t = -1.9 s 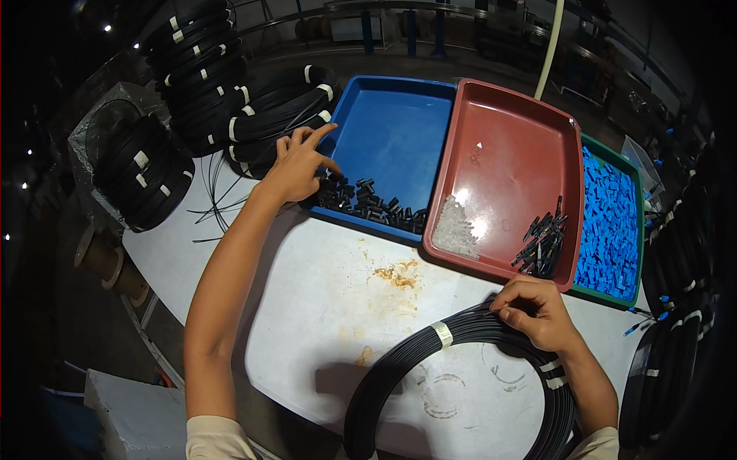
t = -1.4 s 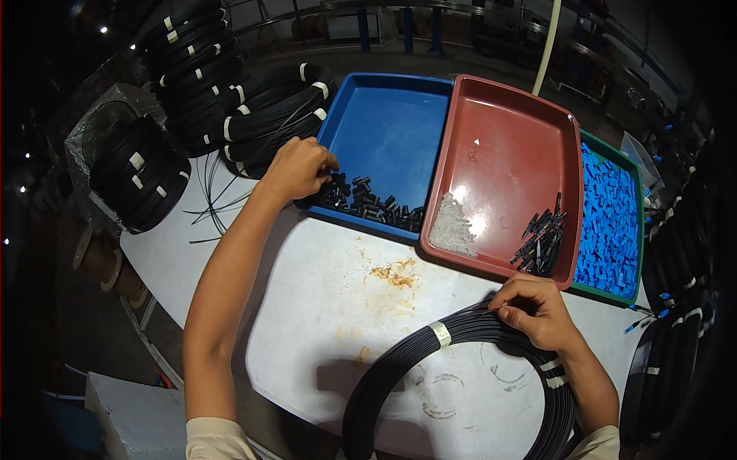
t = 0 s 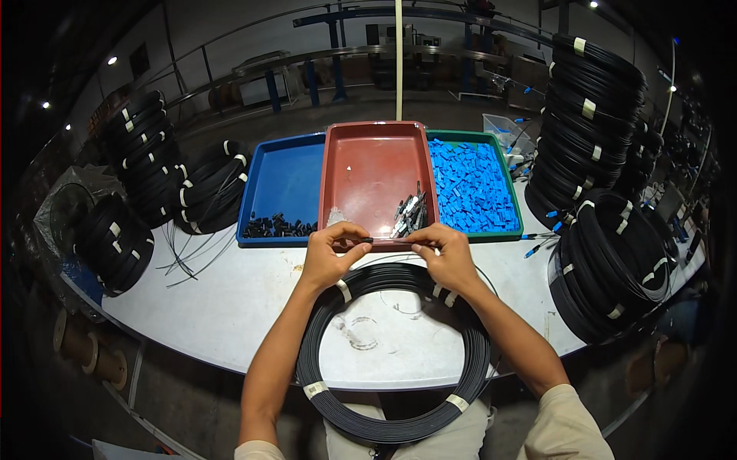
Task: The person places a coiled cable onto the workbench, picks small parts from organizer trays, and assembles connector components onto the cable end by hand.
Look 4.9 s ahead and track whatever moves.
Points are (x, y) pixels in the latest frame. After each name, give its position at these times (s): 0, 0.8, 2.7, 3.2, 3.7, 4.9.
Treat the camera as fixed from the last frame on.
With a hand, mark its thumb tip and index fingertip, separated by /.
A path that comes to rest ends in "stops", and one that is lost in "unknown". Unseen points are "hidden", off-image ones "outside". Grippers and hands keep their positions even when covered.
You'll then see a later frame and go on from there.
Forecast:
coiled black cable with tape bands: (389, 276) (379, 284) (386, 278) (402, 278) (413, 277) (415, 277)
small black connector boot: hidden (259, 220) (336, 244) (369, 250) (396, 242) (406, 262)
left hand: (366, 243)/(364, 235) (264, 222)/(264, 216) (341, 251)/(340, 231) (377, 260)/(372, 235) (399, 254)/(397, 234) (403, 267)/(403, 254)
right hand: (416, 246)/(411, 239) (427, 271)/(419, 266) (429, 260)/(423, 253) (424, 248)/(422, 244) (439, 252)/(438, 247) (438, 265)/(433, 259)

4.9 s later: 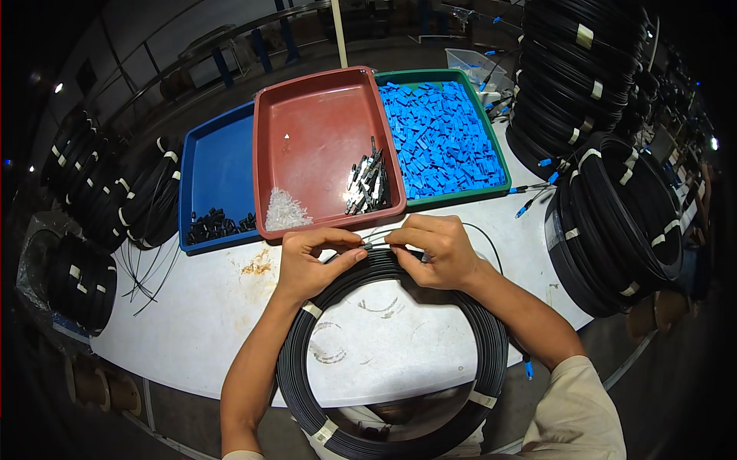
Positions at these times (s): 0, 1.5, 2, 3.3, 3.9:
black and metal connector body: hidden hidden hidden (349, 169) (347, 235)
left hand: (358, 253)/(356, 237) (372, 268)/(369, 263) (324, 225)/(324, 213) (346, 178)/(341, 164) (358, 246)/(352, 228)
right hand: (401, 246)/(394, 241) (386, 268)/(381, 259) (385, 264)/(380, 255) (392, 269)/(384, 260) (390, 259)/(382, 250)

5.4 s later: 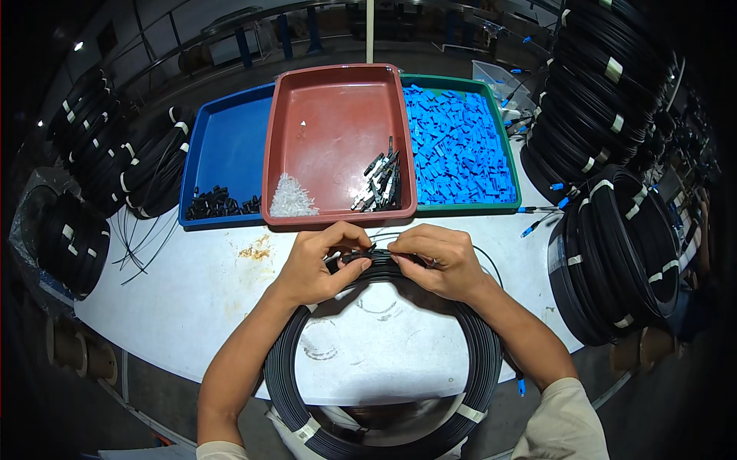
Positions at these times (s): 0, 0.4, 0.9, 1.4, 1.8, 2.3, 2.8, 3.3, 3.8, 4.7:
black and metal connector body: (368, 254) (372, 253) (378, 252) (381, 254) (383, 255) (372, 253) (378, 255) stops
left hand: (366, 264)/(365, 245) (368, 262)/(368, 243) (370, 262)/(372, 243) (369, 265)/(372, 246) (373, 270)/(375, 256) (368, 264)/(367, 251) (367, 266)/(366, 254) (378, 270)/(378, 258) (372, 264)/(374, 252) (374, 271)/(376, 266)

